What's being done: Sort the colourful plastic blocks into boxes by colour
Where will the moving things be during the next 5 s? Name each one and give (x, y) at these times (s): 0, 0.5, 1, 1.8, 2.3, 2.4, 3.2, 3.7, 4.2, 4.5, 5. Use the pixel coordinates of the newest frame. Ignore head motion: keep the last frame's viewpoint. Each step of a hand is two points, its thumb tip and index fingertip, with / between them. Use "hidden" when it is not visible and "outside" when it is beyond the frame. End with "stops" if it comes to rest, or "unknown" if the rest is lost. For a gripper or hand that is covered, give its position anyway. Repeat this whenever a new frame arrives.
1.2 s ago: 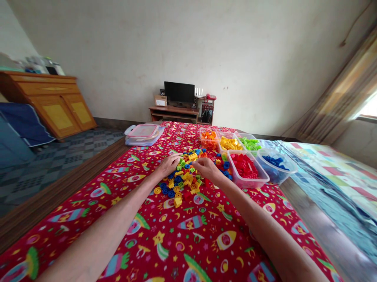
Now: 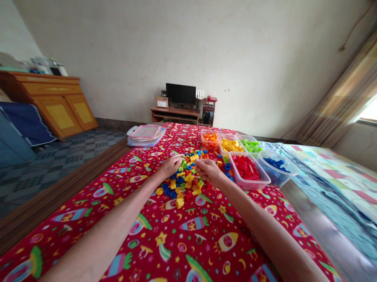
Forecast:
small bunch of yellow plastic blocks: (197, 168) (198, 170) (199, 172) (193, 169) (193, 168) (194, 167) (229, 139) hidden hidden hidden hidden
right hand: (193, 160)/(199, 169) (191, 179)/(188, 177) (193, 166)/(197, 171) (187, 170)/(189, 168) (185, 175)/(189, 172) (189, 169)/(191, 168) (227, 139)/(227, 138) (208, 164)/(205, 166) (199, 189)/(197, 181) (202, 185)/(197, 181) (198, 178)/(196, 180)

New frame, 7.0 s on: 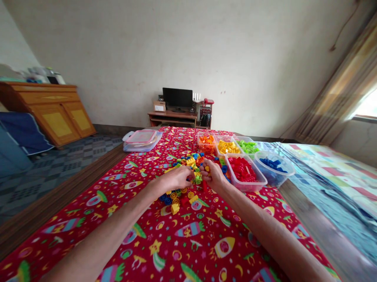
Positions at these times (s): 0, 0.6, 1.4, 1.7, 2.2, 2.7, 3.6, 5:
handful of yellow plastic blocks: (207, 168) (205, 171) (203, 171) (202, 174) (202, 172) (201, 172) stops
left hand: (190, 183)/(192, 181) (192, 171)/(195, 165) (166, 172)/(168, 172) (167, 173)/(170, 172) (195, 166)/(196, 163) (197, 164)/(199, 162) (201, 176)/(207, 169) (198, 164)/(198, 162)
right hand: (202, 159)/(205, 165) (200, 163)/(201, 165) (198, 160)/(201, 167) (196, 166)/(200, 169) (207, 157)/(197, 163) (203, 156)/(198, 165) (200, 170)/(201, 158) (198, 166)/(196, 168)

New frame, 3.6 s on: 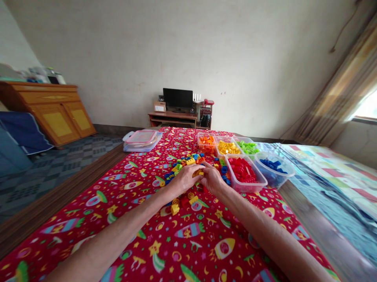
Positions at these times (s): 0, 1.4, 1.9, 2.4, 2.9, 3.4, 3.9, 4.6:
handful of yellow plastic blocks: (199, 173) (198, 173) (200, 172) (208, 165) (237, 144) hidden hidden hidden
left hand: (201, 176)/(207, 170) (198, 165)/(198, 162) (191, 158)/(194, 152) (169, 160)/(173, 159) (173, 162)/(175, 164) stops
right hand: (200, 170)/(201, 158) (198, 167)/(197, 169) (198, 159)/(197, 166) (203, 157)/(205, 160) (239, 131)/(237, 136) (218, 144)/(215, 144) (199, 170)/(193, 167) (197, 165)/(195, 158)

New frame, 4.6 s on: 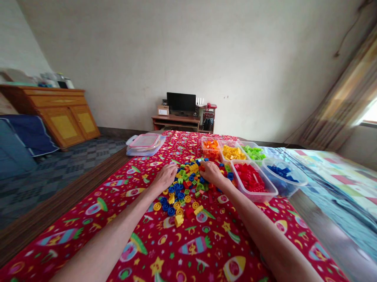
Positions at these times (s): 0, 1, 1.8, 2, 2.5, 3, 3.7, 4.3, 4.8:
handful of orange plastic blocks: (203, 168) (202, 177) (207, 166) (207, 166) (206, 166) (205, 166) (208, 165) stops
right hand: (201, 171)/(199, 164) (201, 171)/(201, 169) (208, 165)/(206, 166) (204, 171)/(203, 172) (207, 175)/(202, 175) (204, 171)/(204, 170) (203, 157)/(203, 159) (212, 152)/(200, 153) (214, 154)/(210, 156)

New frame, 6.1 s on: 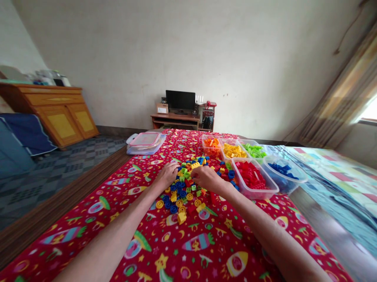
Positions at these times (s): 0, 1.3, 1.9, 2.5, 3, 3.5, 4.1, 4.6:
right hand: (196, 179)/(191, 180) (200, 178)/(195, 172) (201, 156)/(203, 160) (188, 184)/(191, 179) (193, 180)/(194, 178) (202, 159)/(204, 163) (198, 163)/(200, 162) (202, 157)/(201, 164)

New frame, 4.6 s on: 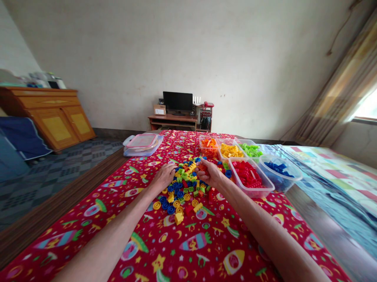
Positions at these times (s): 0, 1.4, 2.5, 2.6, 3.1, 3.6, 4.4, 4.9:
small orange plastic blocks: (202, 167) (202, 170) (201, 169) (201, 169) (202, 169) (207, 163) (208, 144) hidden
left hand: (174, 169)/(179, 169) (174, 170)/(179, 169) (174, 169)/(179, 168) (174, 169)/(179, 169) (174, 169)/(179, 169) (174, 169)/(178, 168) (173, 170)/(179, 168) (177, 164)/(184, 163)
right hand: (199, 158)/(198, 165) (198, 164)/(198, 166) (196, 162)/(196, 164) (196, 162)/(196, 164) (198, 159)/(198, 165) (207, 150)/(204, 157) (219, 131)/(214, 133) (201, 169)/(198, 174)

